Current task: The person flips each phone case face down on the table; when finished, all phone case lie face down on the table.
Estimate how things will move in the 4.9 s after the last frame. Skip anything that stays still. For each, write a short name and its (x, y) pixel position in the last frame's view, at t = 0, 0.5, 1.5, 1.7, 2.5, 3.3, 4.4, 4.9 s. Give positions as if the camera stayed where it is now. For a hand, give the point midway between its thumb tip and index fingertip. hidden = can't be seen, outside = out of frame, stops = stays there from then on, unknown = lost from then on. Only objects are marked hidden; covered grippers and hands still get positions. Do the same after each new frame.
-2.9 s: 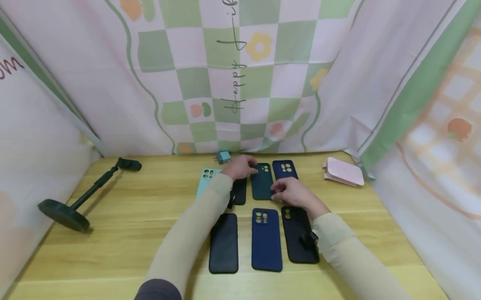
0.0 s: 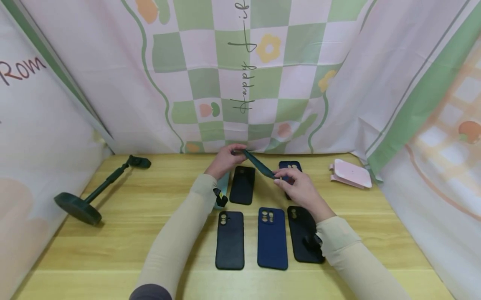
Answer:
dark green phone case: (260, 165) (261, 168) (263, 171) (265, 173) (269, 180) (272, 188) stops
left hand: (258, 153) (258, 153) (261, 155) (263, 156) (270, 160) (281, 164) (294, 168) (294, 167)
right hand: (284, 179) (286, 175) (290, 174) (290, 179) (292, 187) (294, 186) (310, 199) (311, 199)

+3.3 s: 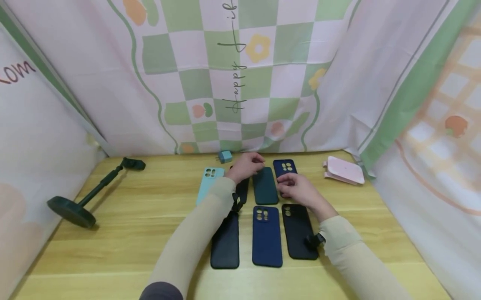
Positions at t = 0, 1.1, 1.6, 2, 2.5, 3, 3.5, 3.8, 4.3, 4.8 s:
left hand: (275, 162) (288, 166) (288, 165) (283, 160) (283, 158) (279, 159) (280, 161) (284, 162) (283, 155) (280, 153)
right hand: (288, 184) (304, 197) (305, 197) (303, 194) (304, 189) (305, 187) (302, 181) (298, 176) (303, 171) (308, 163)

